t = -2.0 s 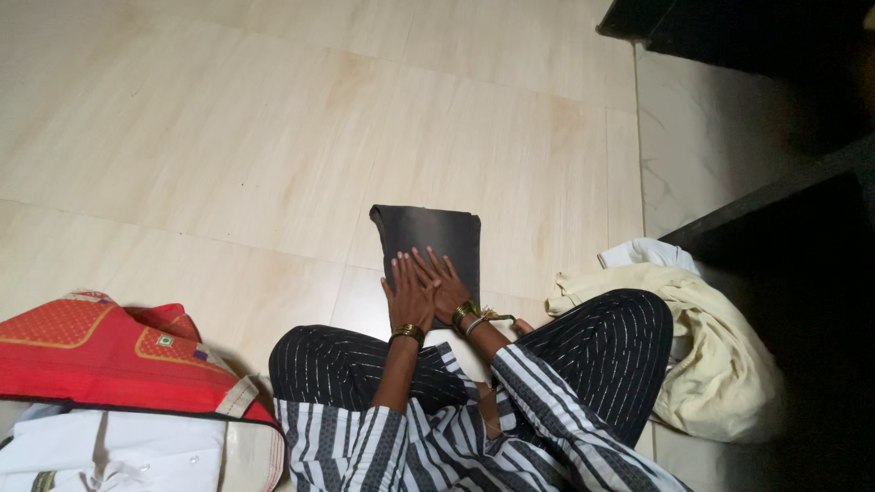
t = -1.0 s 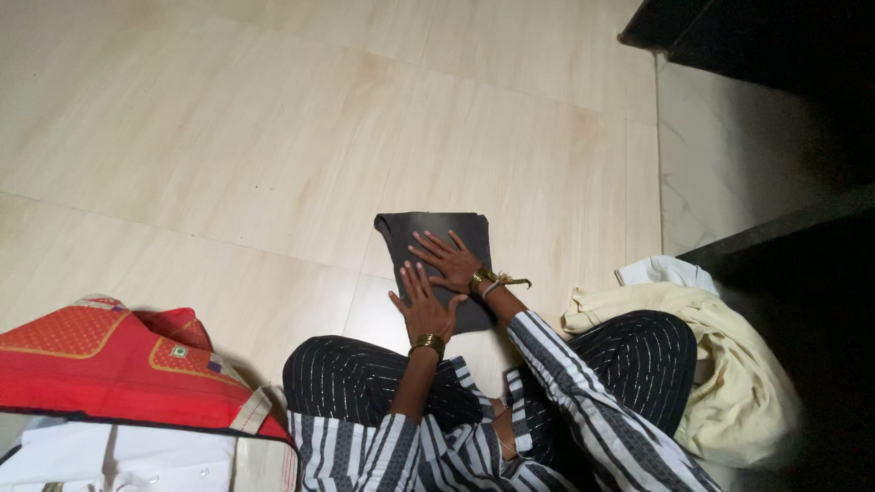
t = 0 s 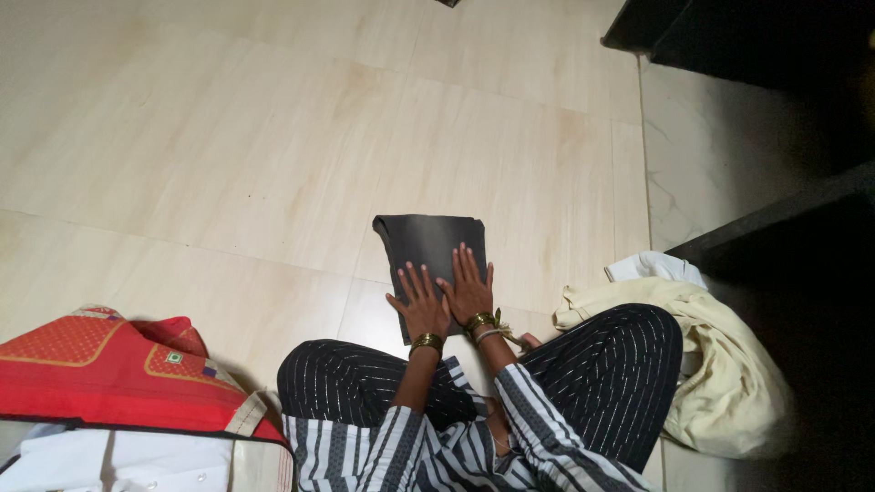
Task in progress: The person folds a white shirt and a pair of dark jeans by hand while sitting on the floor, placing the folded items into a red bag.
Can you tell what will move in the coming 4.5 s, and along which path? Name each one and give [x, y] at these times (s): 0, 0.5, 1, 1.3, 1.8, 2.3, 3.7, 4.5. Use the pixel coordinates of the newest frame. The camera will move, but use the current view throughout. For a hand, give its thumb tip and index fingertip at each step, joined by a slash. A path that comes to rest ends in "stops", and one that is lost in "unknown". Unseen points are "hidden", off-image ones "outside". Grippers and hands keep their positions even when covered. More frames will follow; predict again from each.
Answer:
left hand: [444, 294]/[422, 266] [446, 294]/[422, 268] [447, 296]/[425, 269] [446, 299]/[423, 271] [447, 297]/[424, 270] [410, 291]/[389, 277] [421, 290]/[424, 296] [390, 286]/[396, 291]
right hand: [438, 280]/[456, 250] [440, 231]/[464, 204] [448, 294]/[468, 266] [447, 268]/[465, 241] [444, 274]/[461, 246] [425, 282]/[418, 255] [433, 330]/[442, 279] [459, 295]/[460, 285]

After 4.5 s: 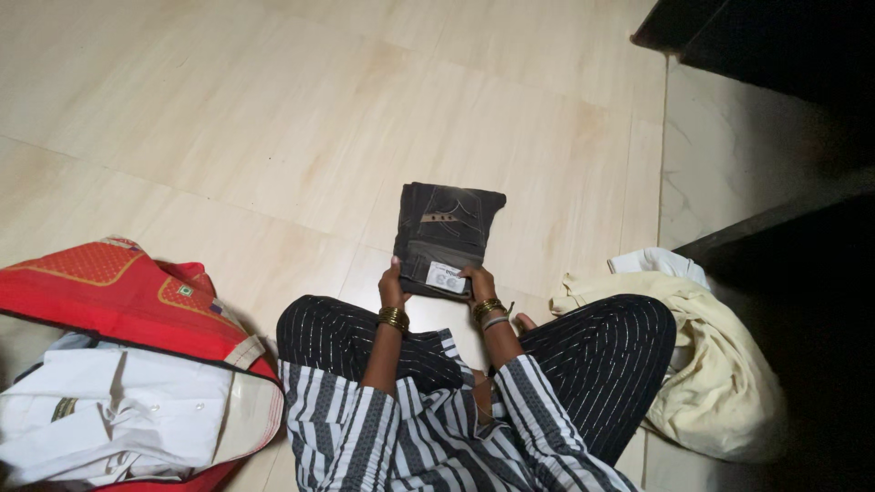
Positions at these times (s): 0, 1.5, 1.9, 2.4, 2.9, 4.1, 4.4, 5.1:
folded dark jeans: [446, 239] [448, 239] [445, 240] [443, 245] [443, 241] [444, 253] [421, 243] [424, 233]
left hand: [393, 256]/[399, 263] [450, 267]/[442, 242] [463, 293]/[437, 252] [465, 290]/[441, 255] [458, 293]/[437, 254] [413, 247]/[383, 222] [421, 263]/[398, 233] [410, 240]/[405, 214]
right hand: [459, 270]/[461, 262] [435, 277]/[443, 250] [432, 253]/[445, 225] [440, 207]/[460, 184] [406, 198]/[414, 176] [456, 301]/[466, 306] [426, 285]/[430, 291] [416, 230]/[429, 203]

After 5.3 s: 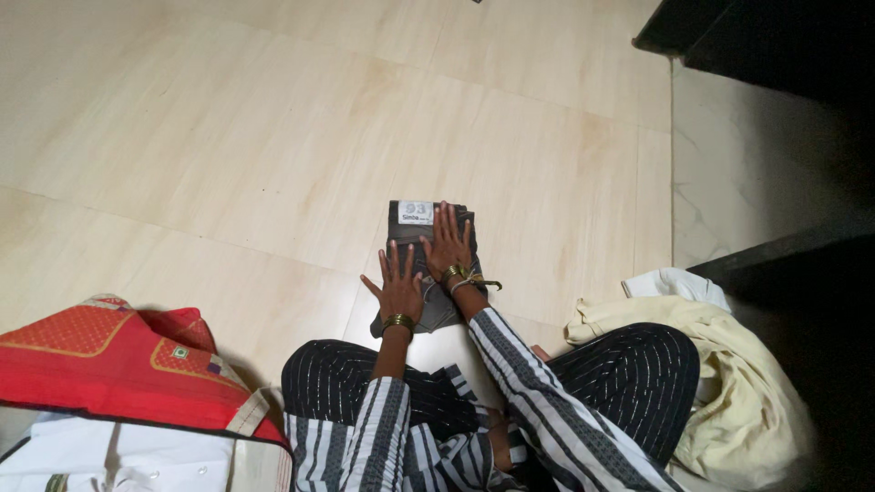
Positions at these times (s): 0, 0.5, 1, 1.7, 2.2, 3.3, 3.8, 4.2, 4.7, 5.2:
folded dark jeans: [429, 265] [430, 264] [434, 267] [442, 273] [444, 272] [441, 279] [442, 277] [442, 279] [441, 279] [450, 280]
left hand: [419, 274]/[412, 245] [416, 272]/[403, 246] [411, 295]/[387, 267] [425, 338]/[402, 282] [428, 311]/[403, 276] [439, 307]/[423, 287] [499, 379]/[488, 352] [490, 352]/[459, 324] [470, 315]/[437, 261] [418, 324]/[415, 285]
right hand: [422, 237]/[439, 208] [424, 302]/[428, 269] [434, 318]/[444, 285] [426, 266]/[442, 234] [430, 331]/[433, 300] [422, 291]/[428, 260] [422, 287]/[428, 256] [422, 287]/[428, 256] [419, 302]/[426, 269] [418, 289]/[413, 259]

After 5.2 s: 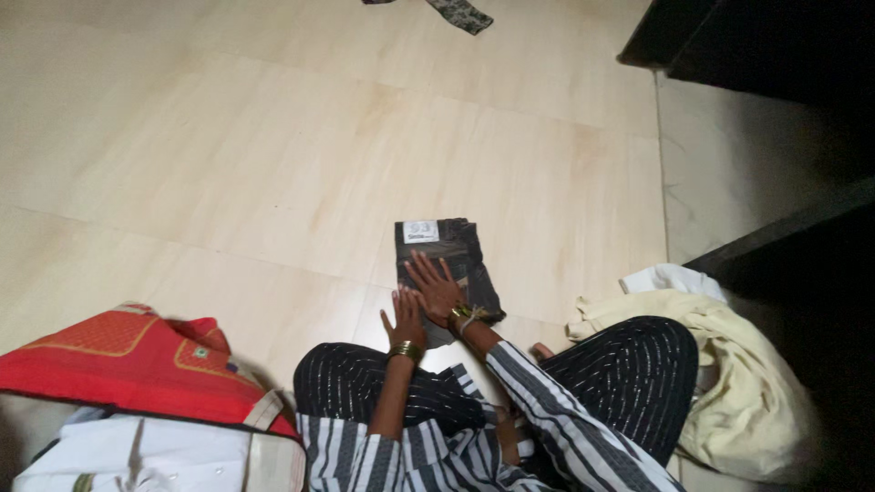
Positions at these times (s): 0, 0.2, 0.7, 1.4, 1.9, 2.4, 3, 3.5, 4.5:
folded dark jeans: [443, 280] [438, 280] [442, 280] [472, 272] [449, 295] [441, 297] [442, 290] [425, 290] [433, 292]
left hand: [414, 325]/[410, 286] [415, 326]/[403, 288] [420, 327]/[398, 290] [432, 309]/[427, 302] [420, 291]/[421, 295] [425, 294]/[408, 262] [429, 292]/[410, 266] [408, 289]/[374, 280] [429, 294]/[412, 265]
right hand: [412, 289]/[406, 260] [413, 251]/[419, 220] [469, 272]/[493, 262] [481, 270]/[493, 242] [410, 343]/[414, 305] [436, 320]/[436, 290] [426, 260]/[433, 229] [451, 277]/[470, 268] [415, 246]/[428, 216]

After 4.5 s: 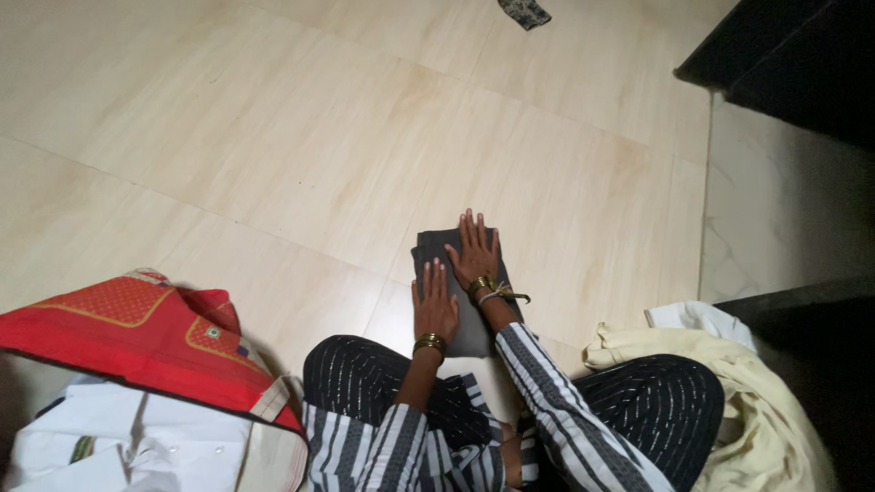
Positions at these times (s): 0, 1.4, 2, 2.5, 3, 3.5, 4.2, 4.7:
folded dark jeans: [459, 292] [426, 276] [451, 285] [453, 284] [450, 286] [453, 283] [465, 268] [458, 271]
left hand: [456, 294]/[442, 263] [482, 301]/[464, 272] [442, 296]/[429, 267] [442, 299]/[431, 268] [446, 298]/[430, 268] [462, 299]/[437, 275] [465, 310]/[428, 286] [468, 326]/[427, 294]
right hand: [447, 244]/[464, 214] [478, 277]/[456, 275] [443, 280]/[452, 250] [442, 290]/[453, 259] [445, 253]/[465, 224] [466, 310]/[477, 280] [460, 308]/[464, 276] [441, 259]/[456, 227]

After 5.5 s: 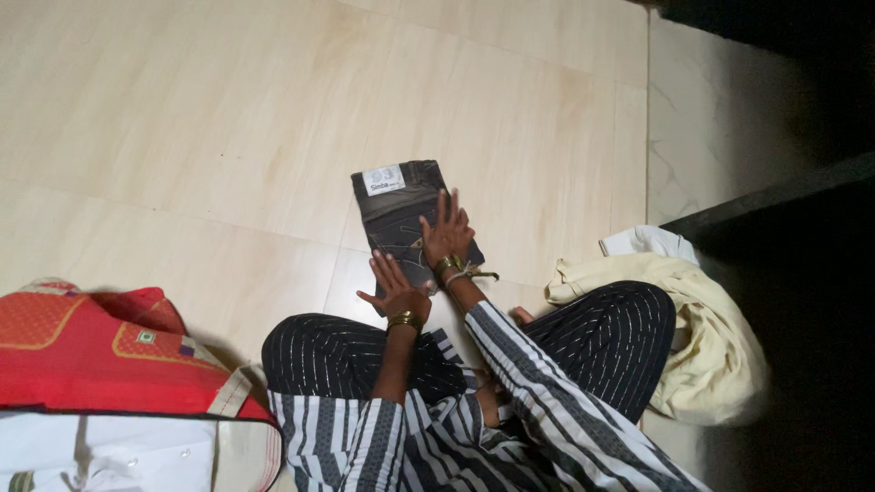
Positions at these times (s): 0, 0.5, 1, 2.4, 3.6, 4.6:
folded dark jeans: [413, 225] [421, 260] [294, 322] [68, 405] [71, 421] [111, 397]
cream-colored garment: [703, 331] [703, 331] [703, 331] [703, 331] [703, 331] [799, 313]
left hand: [431, 281]/[387, 255] [391, 254]/[381, 271] [278, 362]/[269, 312] [65, 409]/outside [180, 367]/[153, 359] [401, 293]/[406, 285]
right hand: [421, 218]/[443, 190] [441, 269]/[443, 259] [372, 321]/[351, 268] [202, 374]/[144, 335] [572, 303]/[576, 276] [799, 271]/[830, 258]

